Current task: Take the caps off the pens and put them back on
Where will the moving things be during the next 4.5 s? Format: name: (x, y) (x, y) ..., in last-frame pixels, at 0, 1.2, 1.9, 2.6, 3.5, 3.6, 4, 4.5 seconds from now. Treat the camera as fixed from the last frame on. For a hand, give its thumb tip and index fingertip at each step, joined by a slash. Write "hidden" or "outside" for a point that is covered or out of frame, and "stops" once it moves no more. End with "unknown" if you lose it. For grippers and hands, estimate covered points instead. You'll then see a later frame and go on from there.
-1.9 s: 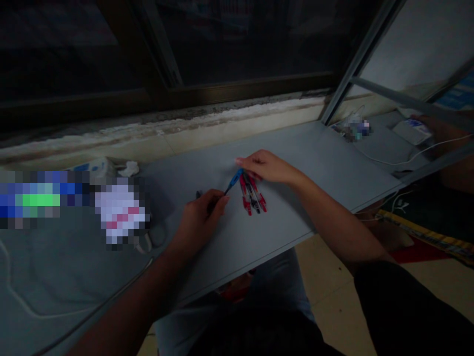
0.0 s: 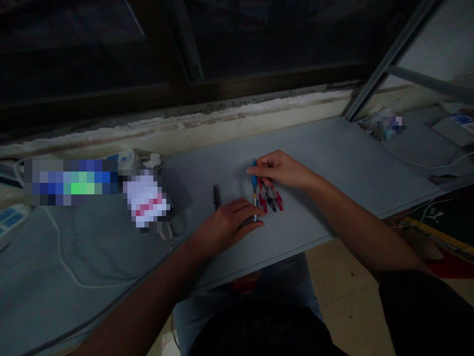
black pen with gray grip: (217, 201) (217, 201) (217, 201) (217, 201) (219, 209) (220, 209) (245, 221) (245, 182)
left hand: (262, 226)/(265, 218) (262, 224)/(263, 219) (263, 229)/(263, 219) (258, 225)/(265, 217) (227, 200)/(217, 192) (226, 198)/(224, 191) (248, 213)/(240, 204) (240, 196)/(238, 198)
right hand: (244, 172)/(263, 180) (245, 174)/(262, 182) (246, 174)/(262, 182) (244, 174)/(261, 180) (250, 161)/(264, 168) (248, 164)/(263, 172) (236, 199)/(260, 206) (246, 155)/(272, 176)

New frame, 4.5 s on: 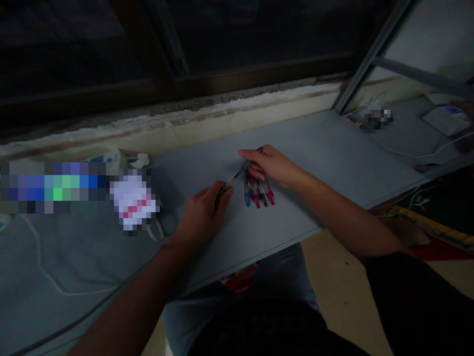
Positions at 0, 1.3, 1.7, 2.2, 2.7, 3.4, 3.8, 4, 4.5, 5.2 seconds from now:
black pen with gray grip: (234, 178) (238, 178) (237, 177) (235, 180) (235, 172) (235, 171) (233, 178) (230, 183) stops
left hand: (231, 192)/(230, 195) (233, 191)/(223, 213) (231, 194)/(224, 206) (230, 193)/(225, 205) (228, 188)/(228, 180) (226, 189)/(228, 181) (229, 190)/(229, 182) stops
right hand: (235, 151)/(262, 171) (245, 177)/(243, 163) (245, 170)/(250, 161) (248, 167)/(249, 152) (252, 153)/(253, 132) (250, 145)/(253, 135) (238, 168)/(241, 159) (234, 162)/(253, 172) (240, 163)/(242, 151) (244, 178)/(244, 173)

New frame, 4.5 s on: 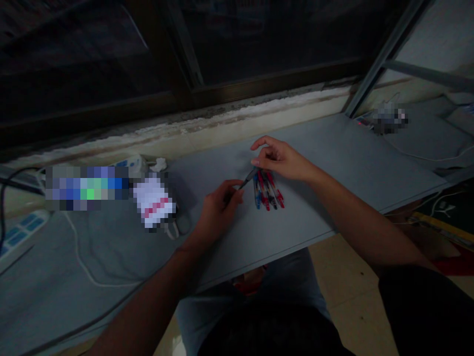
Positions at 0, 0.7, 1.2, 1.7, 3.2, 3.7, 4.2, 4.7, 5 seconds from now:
black pen with gray grip: (240, 188) (240, 187) (241, 189) (257, 188) (254, 188) stops
left hand: (242, 193)/(243, 186) (242, 192)/(242, 187) (245, 194)/(244, 187) (261, 220)/(267, 207) (257, 215)/(260, 214) (258, 216)/(260, 215) (260, 219)/(261, 212) (257, 216)/(261, 215) (256, 215)/(261, 214)
right hand: (251, 166)/(253, 155) (254, 181)/(254, 176) (252, 175)/(265, 183) (249, 165)/(266, 173) (246, 170)/(263, 177) stops

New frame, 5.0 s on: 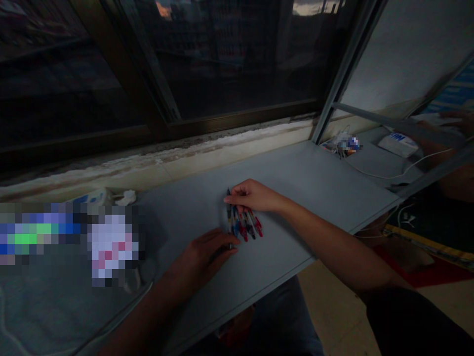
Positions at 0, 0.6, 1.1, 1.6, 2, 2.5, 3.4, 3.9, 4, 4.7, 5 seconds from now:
blue pen: (234, 217) (234, 217) (234, 217) (234, 217) (234, 217) (234, 217) (210, 221) (211, 230) stops
black pen with gray grip: (230, 220) (230, 217) (233, 219) (230, 218) (230, 219) (221, 224) (205, 218) (207, 235) stops
red pen: (254, 219) (254, 219) (254, 219) (254, 219) (254, 219) (250, 216) (238, 226) (229, 207) (226, 207) (225, 209) (224, 211)
black pen: (247, 221) (247, 221) (247, 221) (247, 221) (247, 221) (245, 218) (224, 229) stops
red pen: (241, 222) (241, 222) (241, 222) (241, 222) (241, 222) (241, 222) (218, 230) (217, 234) stops
left hand: (233, 250)/(239, 248) (232, 247)/(237, 247) (234, 253)/(240, 238) (231, 250)/(237, 246) (234, 248)/(237, 238) (229, 244)/(231, 243) (225, 235)/(220, 241) (230, 239)/(222, 225) (230, 239)/(221, 224) (214, 227)/(214, 221) (216, 229)/(215, 218)
right hand: (220, 202)/(237, 207) (222, 201)/(237, 205) (222, 199)/(236, 205) (221, 201)/(234, 207) (221, 196)/(237, 205) (243, 206)/(239, 200) (231, 224)/(230, 221) (220, 204)/(222, 191) (218, 204)/(221, 194) (219, 181)/(236, 207) (219, 182)/(241, 209)

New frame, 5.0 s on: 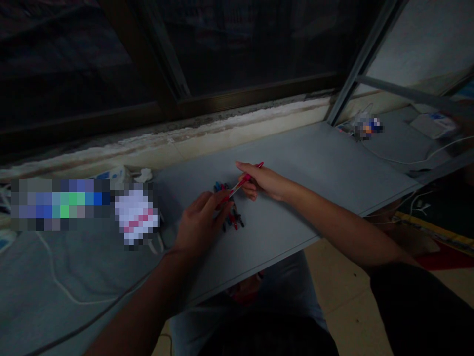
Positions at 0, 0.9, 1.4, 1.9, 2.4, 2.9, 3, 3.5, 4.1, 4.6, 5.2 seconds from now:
left hand: (228, 204)/(227, 194) (226, 200)/(226, 218) (216, 194)/(216, 215) (214, 193)/(215, 210) (214, 193)/(214, 209) (228, 203)/(227, 197) (228, 202)/(225, 198) (226, 199)/(226, 198) (225, 198)/(224, 201) (226, 198)/(225, 200) (225, 199)/(222, 193)
right hand: (231, 160)/(252, 186) (234, 188)/(258, 194) (237, 175)/(254, 188) (241, 188)/(238, 166) (239, 168)/(244, 171) (246, 158)/(245, 147) (247, 158)/(246, 143) (249, 153)/(250, 144) (243, 173)/(238, 160) (244, 182)/(239, 170) (239, 175)/(255, 185)

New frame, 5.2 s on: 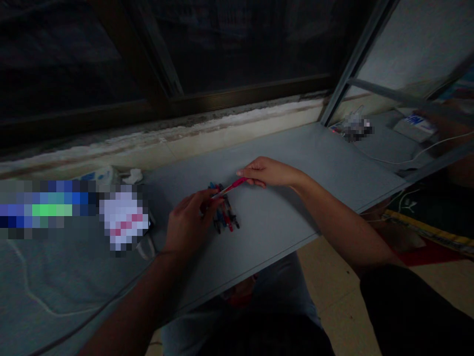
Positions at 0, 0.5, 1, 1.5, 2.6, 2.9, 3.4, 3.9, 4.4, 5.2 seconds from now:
red pen: (224, 191) (239, 199) (240, 200) (242, 201) (241, 197) (240, 196) (244, 196) (263, 190) stops
black pen: (229, 208) (229, 208) (229, 208) (229, 208) (229, 208) (229, 208) (229, 208) (229, 204) (233, 204) (239, 196)
left hand: (220, 200)/(217, 194) (243, 225)/(245, 221) (249, 231)/(247, 224) (246, 230)/(254, 221) (244, 226)/(250, 225) (243, 226)/(250, 225) (246, 225)/(254, 224) (239, 211)/(227, 210) (235, 210)/(225, 222) (236, 208)/(239, 212)
right hand: (234, 175)/(250, 185) (230, 180)/(245, 183) (228, 187)/(242, 190) (227, 187)/(244, 194) (224, 182)/(240, 190) (223, 185)/(240, 192) (223, 189)/(241, 193) (244, 179)/(260, 182) (237, 173)/(252, 182) (230, 172)/(247, 184)

